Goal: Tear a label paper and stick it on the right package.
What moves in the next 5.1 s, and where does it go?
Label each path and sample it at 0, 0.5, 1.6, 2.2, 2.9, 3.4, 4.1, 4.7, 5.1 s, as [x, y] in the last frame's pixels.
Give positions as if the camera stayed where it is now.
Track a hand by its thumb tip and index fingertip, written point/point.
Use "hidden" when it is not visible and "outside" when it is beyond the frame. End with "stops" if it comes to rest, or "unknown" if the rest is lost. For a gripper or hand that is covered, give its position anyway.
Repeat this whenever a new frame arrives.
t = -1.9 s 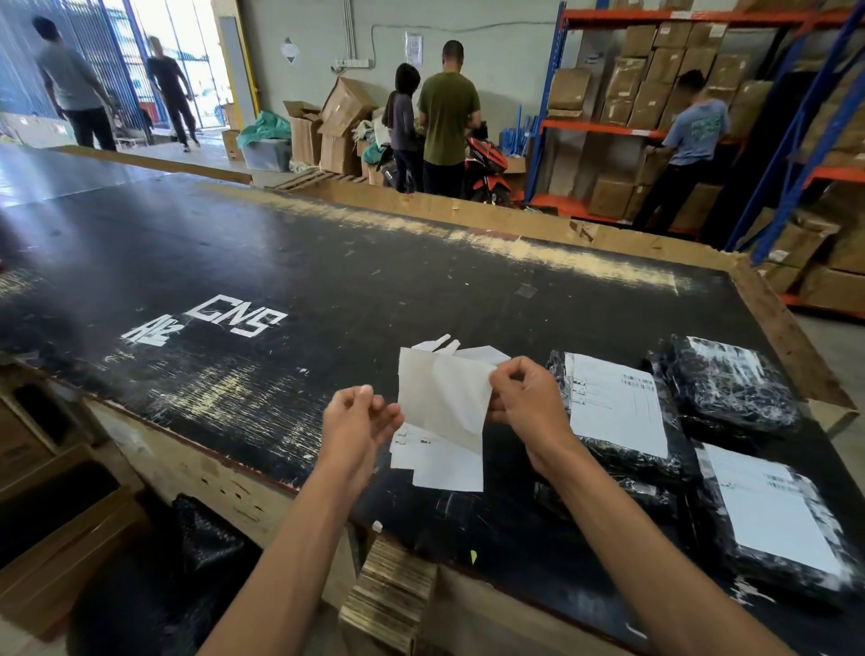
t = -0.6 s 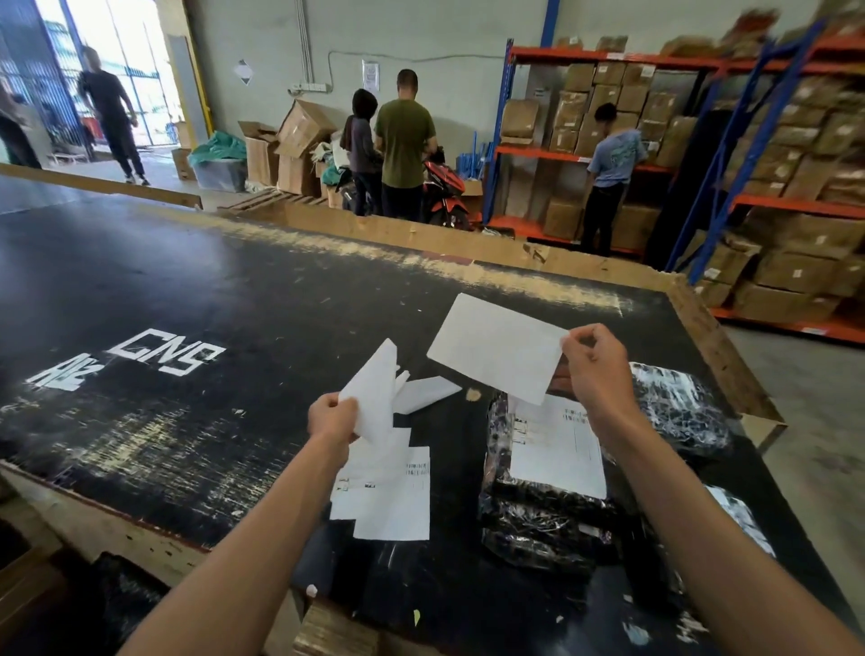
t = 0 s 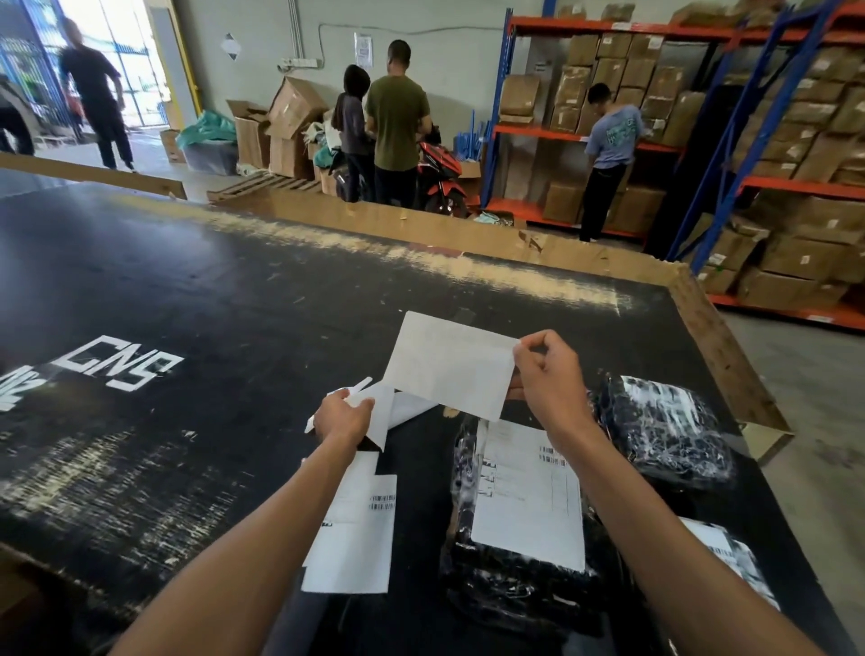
white shipping label: [451, 364] [462, 349] [717, 417] [687, 408] [653, 420] stops
left hand: [370, 398]/[347, 391] [433, 298]/[438, 322] [693, 379]/[707, 395] [655, 403]/[627, 376] [662, 442]/[636, 384] [654, 446]/[634, 377] [658, 446]/[646, 376] [646, 456]/[634, 373] [656, 453]/[632, 373]
right hand: [519, 346]/[517, 352] [499, 343]/[503, 345] [786, 424]/[787, 419] [732, 405]/[737, 401] [692, 411]/[696, 412] [677, 411]/[717, 396] [693, 405]/[668, 380] [698, 454]/[687, 398] [698, 461]/[689, 396]

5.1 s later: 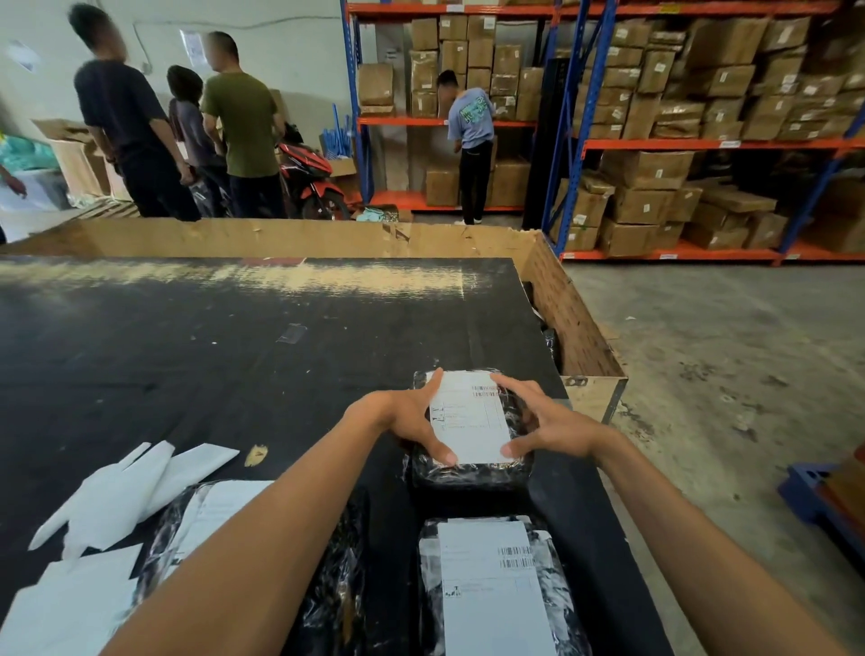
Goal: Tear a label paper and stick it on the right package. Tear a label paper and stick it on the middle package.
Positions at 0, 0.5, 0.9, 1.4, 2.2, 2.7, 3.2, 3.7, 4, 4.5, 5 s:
white shipping label: [468, 417] [469, 418] [468, 417] [471, 406] [516, 539] [518, 578] [525, 569] stops
black plastic-wrapped package: [469, 430] [469, 430] [468, 427] [471, 412] [519, 537] [520, 584] stops
white shipping label: [74, 619] [74, 619] [74, 619] [74, 619] [74, 619] [74, 619] [74, 619] [74, 619] outside outside outside
left hand: [454, 456]/[437, 367] [445, 400]/[439, 369] [422, 396]/[420, 371] [439, 415]/[430, 414] [466, 554]/[415, 499] [486, 588]/[429, 511] [83, 561]/[113, 515] outside outside outside outside
right hand: [500, 450]/[490, 379] [492, 399]/[494, 377] [507, 390]/[512, 375] [502, 405]/[514, 386] [547, 554]/[558, 527] [527, 579]/[581, 511] [195, 533]/[224, 477] outside/[29, 655] outside outside outside

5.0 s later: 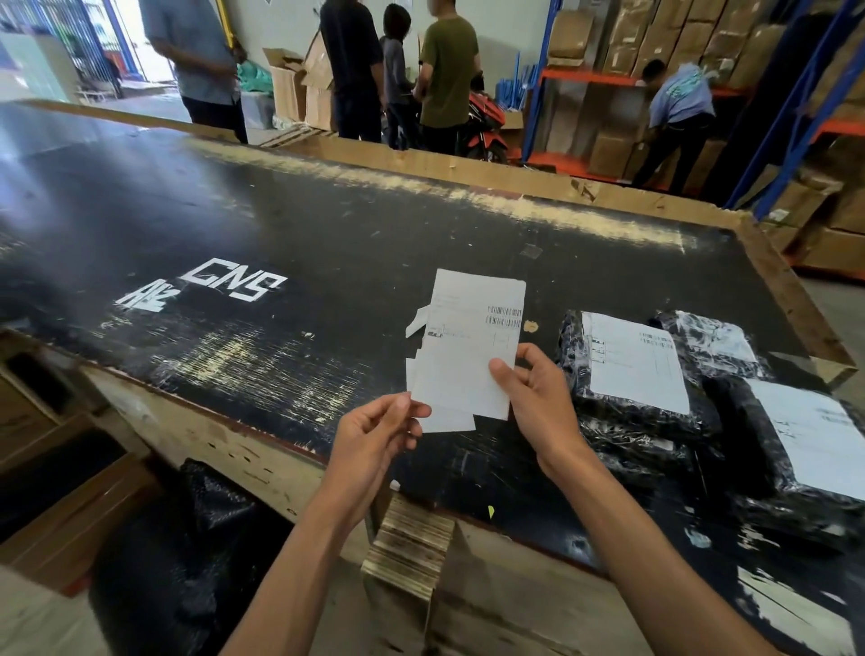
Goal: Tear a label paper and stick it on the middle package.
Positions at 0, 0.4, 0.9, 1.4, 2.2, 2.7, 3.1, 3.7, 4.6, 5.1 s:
white shipping label: [469, 342] [471, 340] [468, 343] [464, 339] [449, 369] [451, 429] [451, 432] [453, 388] [555, 293] [566, 265]
white label backing paper: hidden hidden hidden hidden hidden hidden hidden [429, 384] [436, 331] [465, 315]
left hand: [405, 400]/[422, 399] [406, 399]/[422, 395] [408, 394]/[426, 400] [402, 392]/[419, 396] [409, 384]/[425, 383] [425, 381]/[440, 390] [435, 391]/[449, 399] [416, 389]/[424, 386] [395, 328]/[400, 323] [452, 285]/[450, 284]
right hand: [494, 361]/[492, 354] [497, 357]/[495, 350] [494, 360]/[489, 351] [491, 355]/[486, 346] [473, 374]/[477, 358] [430, 395]/[428, 385] [451, 393]/[448, 395] [496, 373]/[487, 382] [631, 257]/[622, 264] [626, 227]/[618, 233]

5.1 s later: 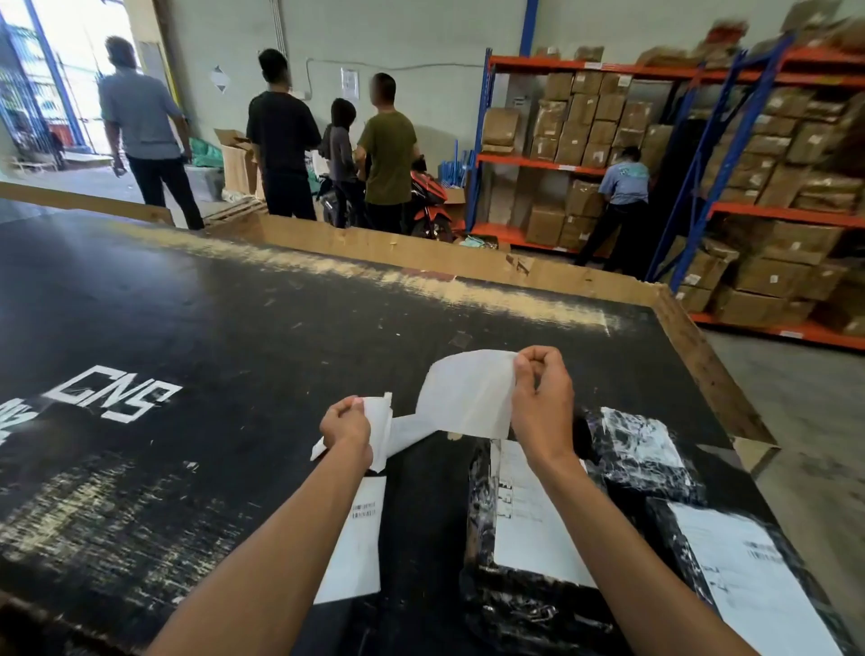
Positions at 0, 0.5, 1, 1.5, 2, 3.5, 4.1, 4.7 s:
white shipping label: [468, 392] [477, 387] [435, 384] [584, 391] [694, 413] [640, 446] stops
white label backing paper: [378, 429] [429, 434] stops
left hand: [358, 402]/[357, 399] [395, 363]/[404, 380] [408, 362]/[414, 365] [544, 346]/[557, 357] [650, 349]/[612, 346] [624, 469]/[609, 403] [626, 470]/[622, 405] [648, 446]/[615, 405]
right hand: [524, 352]/[516, 358] [510, 345]/[506, 353] [442, 414]/[441, 413] [614, 420]/[623, 400] [736, 409]/[734, 412] [661, 444]/[677, 419] [663, 437]/[656, 426] [661, 459]/[658, 424]

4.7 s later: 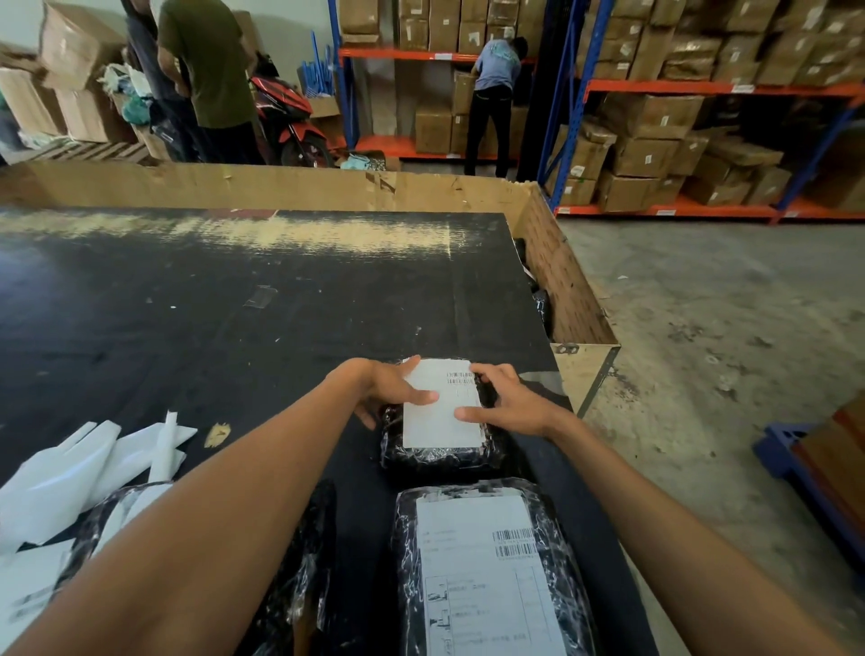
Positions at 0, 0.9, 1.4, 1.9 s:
white shipping label: [441, 403] [442, 398] [480, 402] [498, 564]
black plastic-wrapped package: [442, 421] [444, 412] [479, 444] [487, 648]
left hand: [440, 403]/[418, 353] [394, 400]/[400, 402] [419, 389]/[400, 391] [438, 579]/[389, 486]
right hand: [455, 416]/[466, 367] [477, 404]/[482, 397] [534, 407]/[532, 404] [553, 576]/[532, 549]

